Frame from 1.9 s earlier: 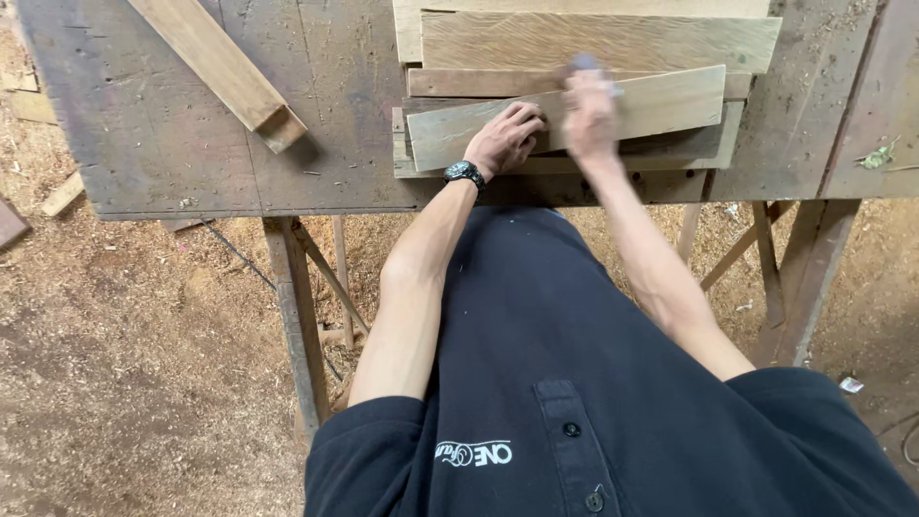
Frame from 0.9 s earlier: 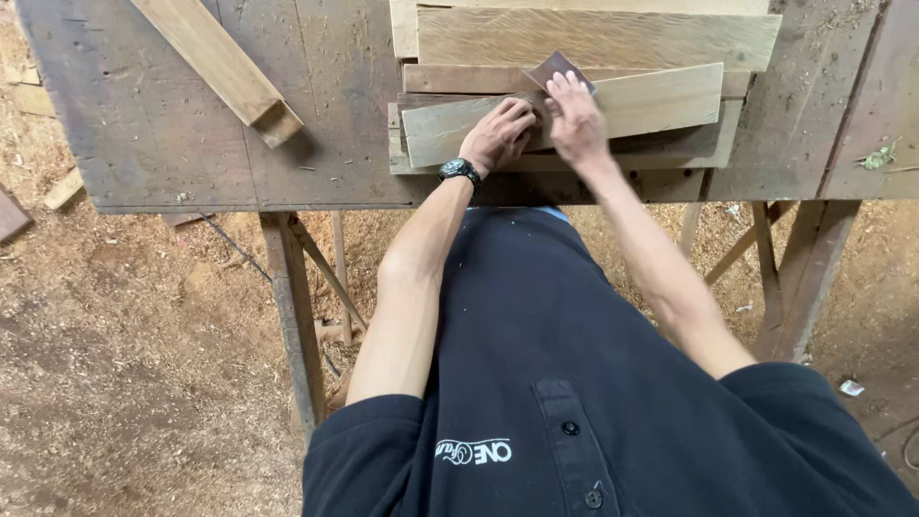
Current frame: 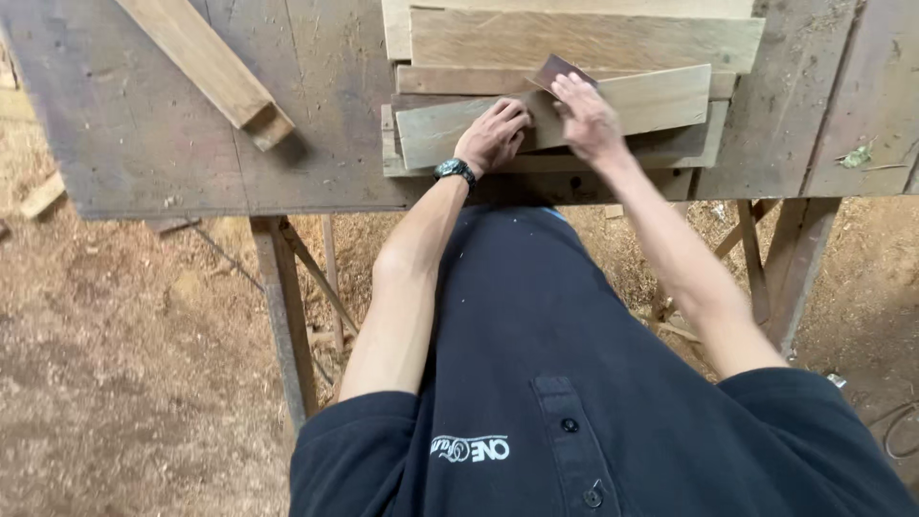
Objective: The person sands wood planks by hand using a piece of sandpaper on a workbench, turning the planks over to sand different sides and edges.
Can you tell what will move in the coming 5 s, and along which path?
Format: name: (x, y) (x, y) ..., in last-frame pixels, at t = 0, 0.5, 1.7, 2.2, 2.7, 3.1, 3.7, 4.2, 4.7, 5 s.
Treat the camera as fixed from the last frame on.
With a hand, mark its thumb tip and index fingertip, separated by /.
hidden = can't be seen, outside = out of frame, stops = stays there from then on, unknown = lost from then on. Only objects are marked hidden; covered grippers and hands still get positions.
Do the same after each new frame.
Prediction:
dark brown sandpaper: (564, 80) (593, 81) (554, 80) (519, 74) (527, 79) (518, 85) (517, 83) (553, 75) (553, 76) (518, 76)
left hand: (521, 138)/(528, 130) (521, 139)/(530, 130) (515, 131)/(522, 108) (490, 113)/(495, 71) (482, 106)/(487, 68) (485, 101)/(484, 68) (487, 97)/(474, 63) (498, 93)/(479, 57) (492, 89)/(469, 54) (487, 80)/(461, 44)
right hand: (582, 100)/(574, 89) (603, 92)/(592, 81) (571, 102)/(548, 85) (537, 104)/(516, 86) (541, 108)/(530, 87) (537, 109)/(523, 88) (542, 108)/(522, 89) (566, 106)/(546, 80) (557, 100)/(541, 87) (542, 97)/(514, 84)

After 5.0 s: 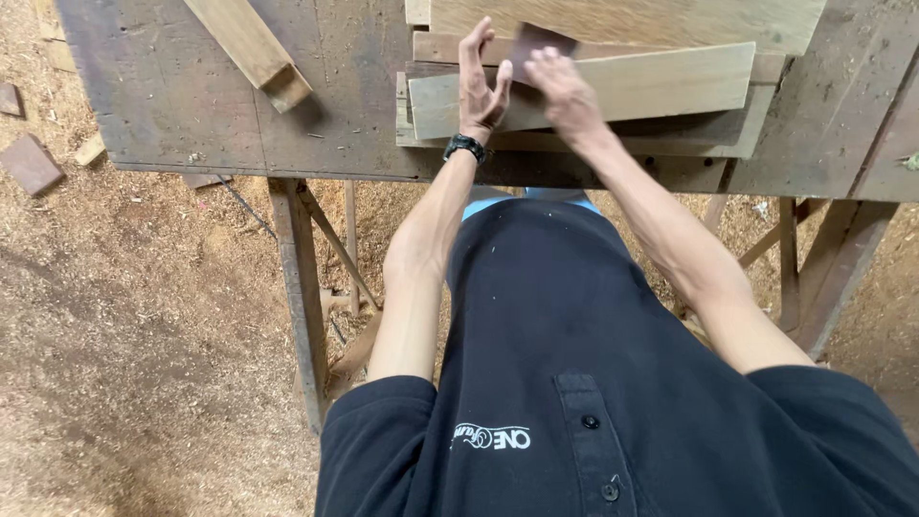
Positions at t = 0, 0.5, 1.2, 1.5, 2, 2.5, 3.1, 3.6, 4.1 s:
dark brown sandpaper: (543, 55) (549, 65) (536, 56) (489, 64) (505, 69) (475, 69) (474, 68) (472, 70) (488, 62)
thin pale wooden plank: (582, 90) (593, 89) (582, 85) (591, 85) (597, 90) (601, 92) (601, 92) (595, 91) (588, 83)
left hand: (508, 57)/(483, 18) (526, 64)/(513, 17) (537, 81)/(558, 43) (497, 77)/(514, 53) (499, 88)/(526, 56) (481, 86)/(501, 58) (476, 90)/(501, 59) (479, 88)/(499, 62) (487, 83)/(507, 53)
right hand: (567, 78)/(539, 63) (583, 89)/(548, 72) (619, 55)/(640, 21) (622, 53)/(635, 27) (627, 54)/(637, 32) (632, 56)/(638, 36) (633, 57)/(637, 39) (626, 55)/(631, 37) (619, 52)/(626, 29)

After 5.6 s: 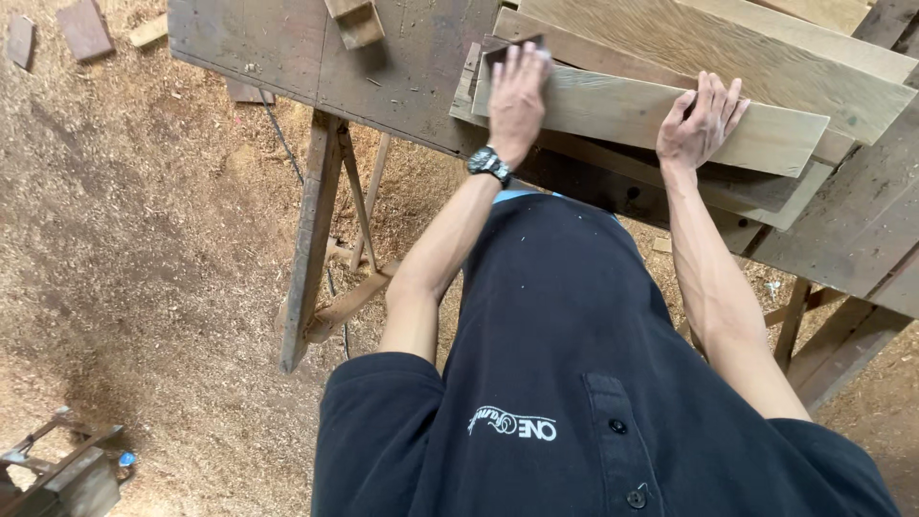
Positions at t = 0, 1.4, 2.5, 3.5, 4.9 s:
dark brown sandpaper: (515, 60) (483, 45) (499, 57) (536, 59) (564, 68)
left hand: (522, 72)/(531, 44) (501, 65)/(504, 45) (509, 58)/(511, 41) (544, 68)/(552, 43) (562, 82)/(579, 53)

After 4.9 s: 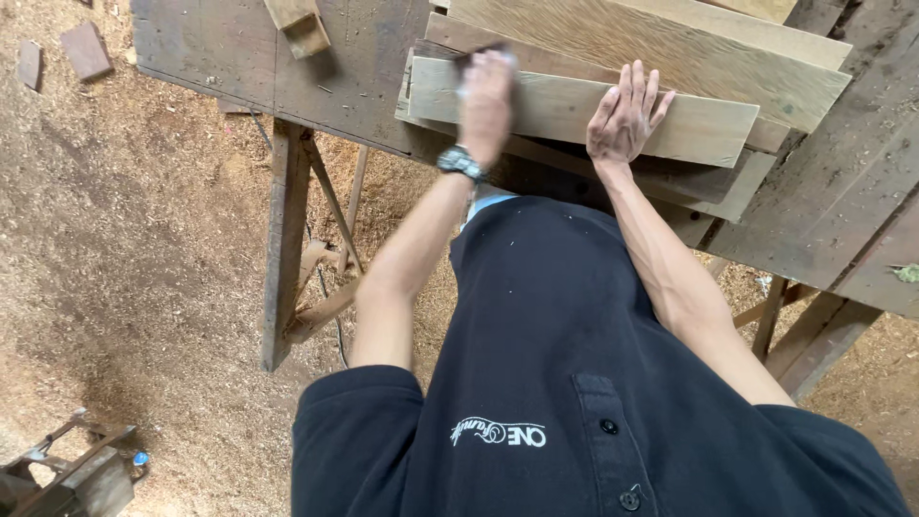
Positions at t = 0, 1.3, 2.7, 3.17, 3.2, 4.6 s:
dark brown sandpaper: (485, 70) (431, 54) (420, 54) (415, 74) (415, 73) (500, 80)
left hand: (485, 84)/(498, 55) (442, 75)/(449, 44) (435, 66)/(434, 39) (430, 96)/(425, 63) (427, 92)/(422, 59) (502, 99)/(514, 70)
right hand: (618, 89)/(630, 64) (628, 94)/(633, 75) (595, 112)/(631, 74) (587, 168)/(610, 89) (586, 167)/(610, 92) (580, 159)/(627, 93)

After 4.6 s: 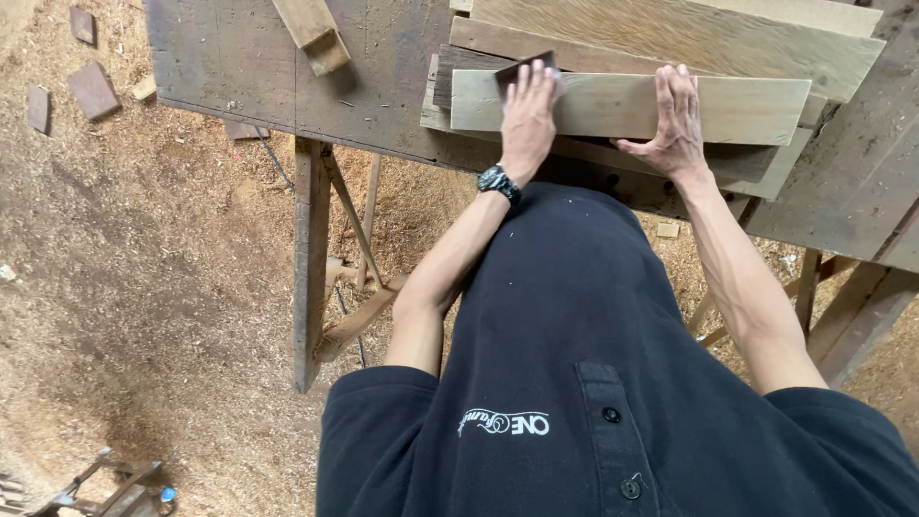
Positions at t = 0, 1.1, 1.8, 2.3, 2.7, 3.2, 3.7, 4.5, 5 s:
dark brown sandpaper: (528, 79) (628, 95) (695, 101) (670, 87) (693, 100) (818, 113) (766, 103) (713, 133) (675, 148)
thin pale wooden plank: (626, 106) (658, 114) (678, 122) (677, 125) (683, 129) (684, 139) (698, 139) (709, 135) (709, 135)
left hand: (532, 96)/(542, 67) (611, 113)/(636, 85) (675, 124)/(704, 95) (662, 115)/(688, 88) (684, 120)/(712, 98) (808, 136)/(837, 111) (759, 116)/(782, 95) (707, 136)/(712, 126) (666, 152)/(681, 123)
right hand: (616, 147)/(660, 74) (629, 149)/(680, 82) (723, 177)/(774, 148) (762, 176)/(805, 165) (777, 189)/(806, 169) (778, 194)/(811, 170) (780, 202)/(815, 175) (702, 178)/(774, 129) (692, 167)/(703, 146)

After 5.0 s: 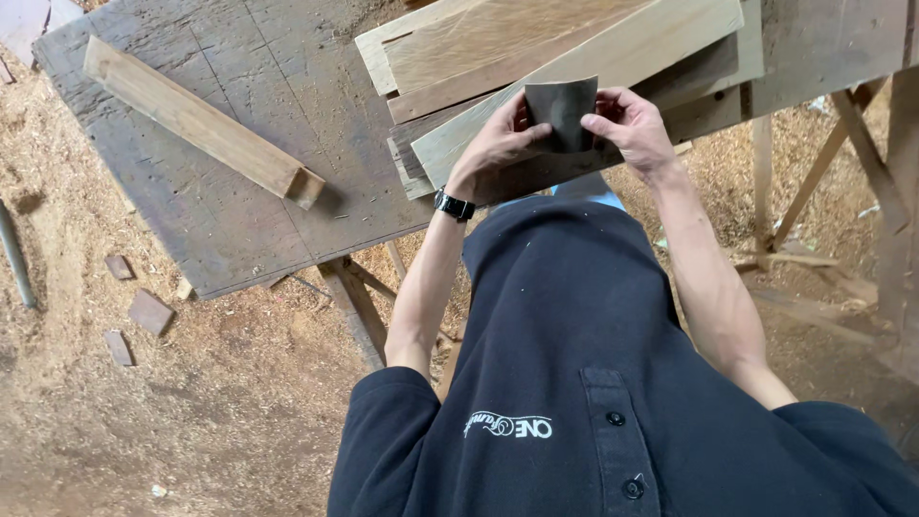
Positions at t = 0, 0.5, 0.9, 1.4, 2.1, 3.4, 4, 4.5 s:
dark brown sandpaper: (561, 112) (561, 135) (574, 144) (654, 80) (736, 55) (548, 78) (555, 32) (553, 41)
thin pale wooden plank: (579, 89) (579, 89) (579, 89) (609, 76) (531, 62) (549, 16) (552, 51) (552, 33)
left hand: (551, 124)/(554, 88) (539, 136)/(561, 122) (549, 145)/(565, 138) (583, 131)/(572, 67) (535, 123)/(483, 63) (530, 141)/(494, 136) (496, 185)/(496, 190) (539, 136)/(534, 99)
right hand: (588, 119)/(590, 93) (582, 124)/(581, 118) (597, 133)/(576, 128) (666, 92)/(666, 75) (742, 63)/(744, 49) (547, 115)/(528, 87) (556, 66)/(537, 38) (541, 75)/(528, 44)

